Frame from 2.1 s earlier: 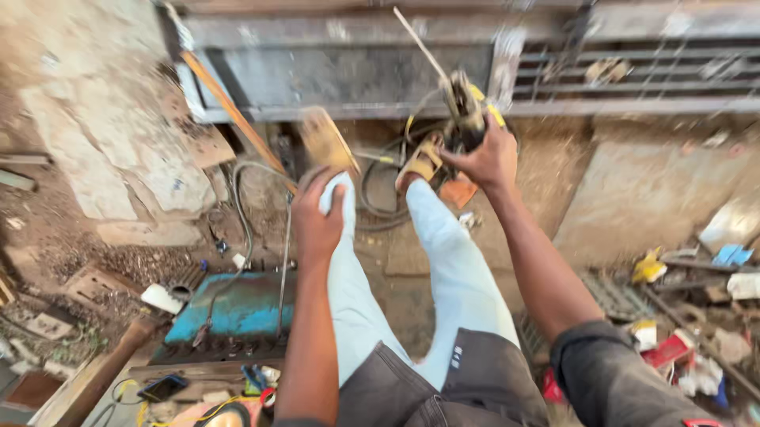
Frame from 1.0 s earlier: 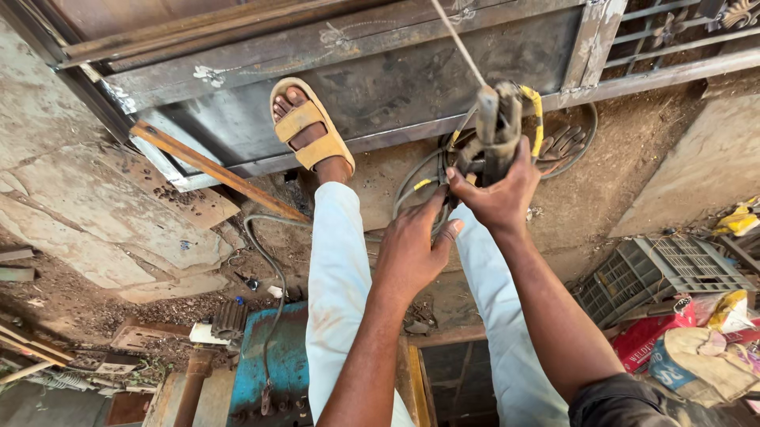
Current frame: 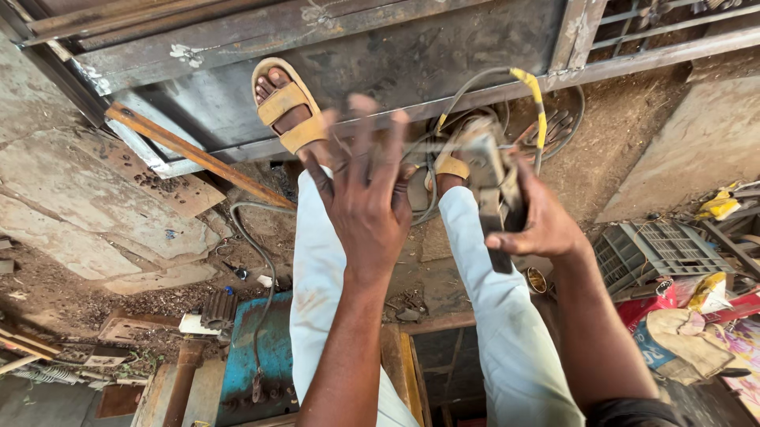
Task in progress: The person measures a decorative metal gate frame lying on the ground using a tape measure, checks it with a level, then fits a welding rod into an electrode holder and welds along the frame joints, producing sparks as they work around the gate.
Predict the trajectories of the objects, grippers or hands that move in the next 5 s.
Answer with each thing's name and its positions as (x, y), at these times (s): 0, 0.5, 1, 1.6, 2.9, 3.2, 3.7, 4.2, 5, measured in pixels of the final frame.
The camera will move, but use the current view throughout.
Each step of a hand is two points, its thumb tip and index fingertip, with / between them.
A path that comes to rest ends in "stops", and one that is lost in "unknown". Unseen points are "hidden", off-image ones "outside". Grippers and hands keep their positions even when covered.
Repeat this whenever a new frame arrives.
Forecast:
welding electrode holder: (494, 190) (466, 164) (482, 161) (498, 145) (475, 123) (470, 124) (467, 122) (474, 134) (446, 120)
thin welding rod: (380, 105) (324, 185) (332, 181) (459, 53) (441, 45) (436, 45) (433, 42) (441, 46) (405, 48)
left hand: (395, 173)/(389, 131) (391, 180)/(397, 151) (393, 173)/(401, 146) (437, 181)/(431, 148) (452, 222)/(438, 167) (448, 222)/(434, 164) (447, 221)/(434, 165) (451, 223)/(429, 167) (446, 223)/(420, 167)
right hand: (490, 239)/(499, 147) (459, 206)/(477, 183) (471, 209)/(486, 181) (451, 182)/(502, 134) (437, 165)/(478, 130) (435, 164)/(473, 130) (432, 161)/(472, 121) (430, 165)/(474, 127) (414, 162)/(451, 124)

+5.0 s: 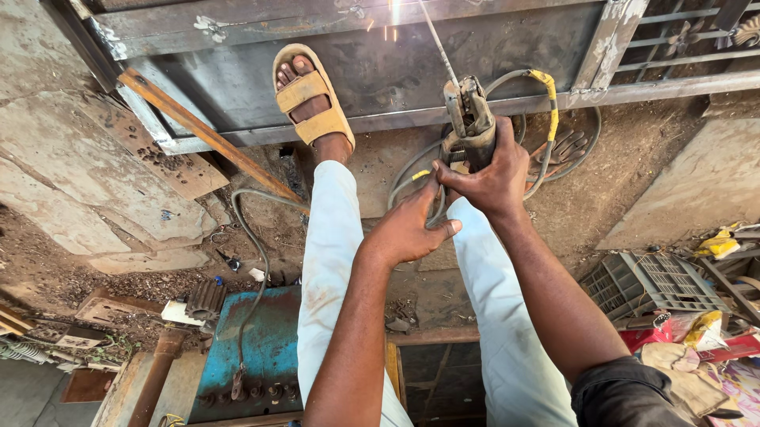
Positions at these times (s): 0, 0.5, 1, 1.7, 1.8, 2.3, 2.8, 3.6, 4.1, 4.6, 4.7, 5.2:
welding electrode holder: (471, 121) (470, 118) (471, 114) (569, 139) (626, 130) (708, 96) (708, 89) (703, 90) (714, 90) (714, 90) (715, 90) (706, 90)
thin welding rod: (438, 42) (437, 39) (438, 41) (579, 37) (658, 44) hidden hidden hidden hidden hidden hidden hidden
left hand: (459, 227)/(437, 168) (458, 226)/(438, 167) (459, 224)/(439, 169) (475, 198)/(481, 164) (480, 186)/(482, 152) (508, 159)/(497, 131) (528, 153)/(512, 128) (520, 157)/(504, 129) stops
right hand: (433, 161)/(475, 125) (431, 162)/(475, 123) (433, 160)/(476, 122) (500, 160)/(578, 134) (555, 141)/(621, 131) (677, 82)/(713, 88) (676, 74)/(731, 75) (689, 74)/(709, 86) (708, 73)/(715, 82) (704, 77)/(727, 80) (706, 78)/(731, 81) (698, 78)/(711, 76)

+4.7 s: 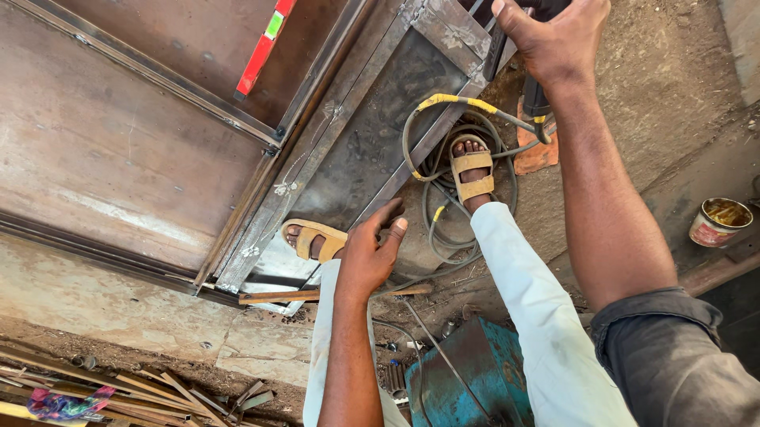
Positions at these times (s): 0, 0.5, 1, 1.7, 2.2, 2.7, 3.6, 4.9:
welding electrode holder: (534, 9) (539, 6) (553, 6) (268, 246) (236, 295) (236, 291) (231, 291) (229, 289)
left hand: (405, 221)/(396, 200) (405, 221)/(397, 199) (396, 226)/(389, 204) (339, 269)/(322, 253) (273, 315)/(279, 310) (269, 315)/(281, 307) (268, 317)/(277, 308) (269, 312)/(274, 306)
right hand: (510, 17)/outside (515, 12)/outside (505, 17)/outside (294, 289)/(279, 241) (257, 309)/(228, 292) (255, 304)/(227, 289) stops

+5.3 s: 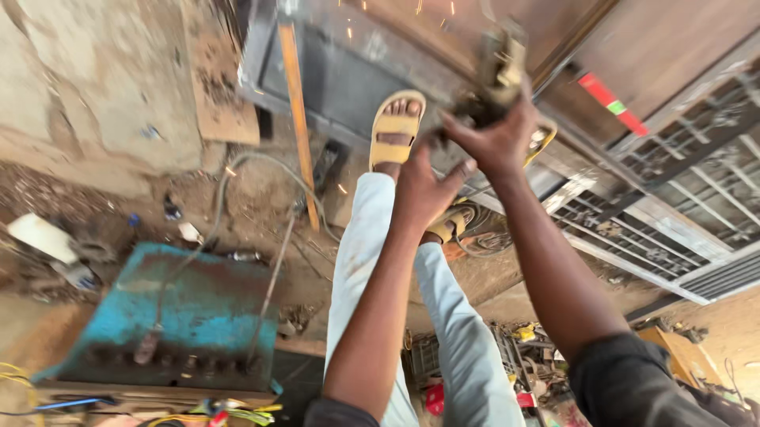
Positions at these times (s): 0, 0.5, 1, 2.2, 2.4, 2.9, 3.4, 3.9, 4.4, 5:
welding electrode holder: (496, 77) outside outside hidden hidden outside outside hidden hidden outside
left hand: (466, 163)/(440, 136) (338, 224)/(324, 212) (321, 114)/(275, 104) outside outside outside outside outside outside outside
right hand: (449, 117)/(505, 70) (707, 296)/outside outside unknown

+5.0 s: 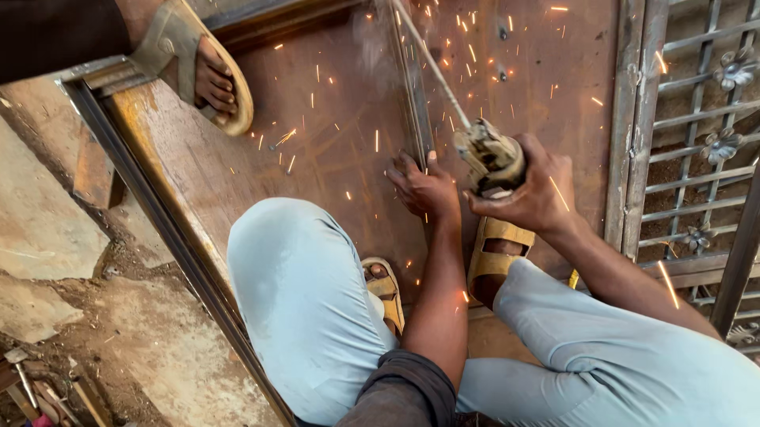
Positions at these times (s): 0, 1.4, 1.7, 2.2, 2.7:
welding electrode holder: (490, 160) (465, 135) (466, 135) (465, 133) (548, 132)
thin welding rod: (431, 63) (423, 75) (423, 73) (418, 66) (516, 44)
right hand: (469, 192)/(503, 149) (451, 179)/(478, 136) (451, 179)/(479, 135) (450, 178)/(478, 134) (500, 169)/(544, 128)

